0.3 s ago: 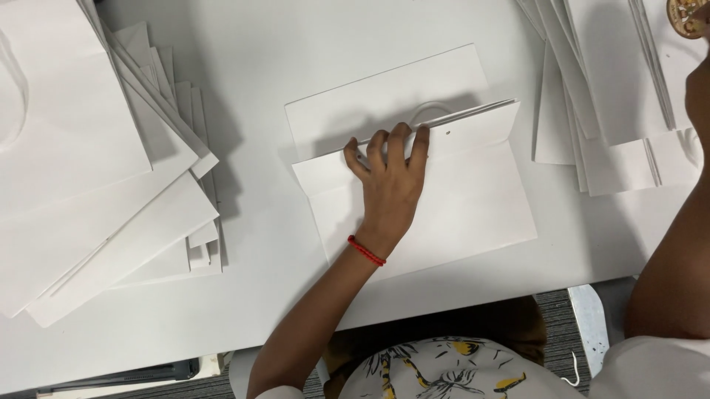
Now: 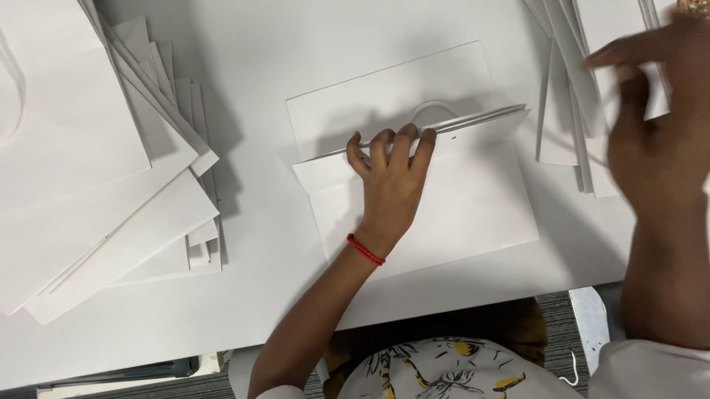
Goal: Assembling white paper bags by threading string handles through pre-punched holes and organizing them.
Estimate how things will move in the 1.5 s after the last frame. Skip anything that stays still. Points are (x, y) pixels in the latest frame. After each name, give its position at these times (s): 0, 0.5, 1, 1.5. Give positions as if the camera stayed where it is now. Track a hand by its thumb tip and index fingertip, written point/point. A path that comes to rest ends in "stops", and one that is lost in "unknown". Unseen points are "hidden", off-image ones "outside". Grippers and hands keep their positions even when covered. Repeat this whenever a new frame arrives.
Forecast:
white paper bag: (410, 161) (405, 156) (401, 156) (398, 153)
white string handle with black tips: hidden (548, 168) (546, 172) (584, 178)
left hand: (410, 151)/(427, 132) (411, 155)/(418, 141) (409, 158)/(418, 148) (425, 151)/(411, 152)

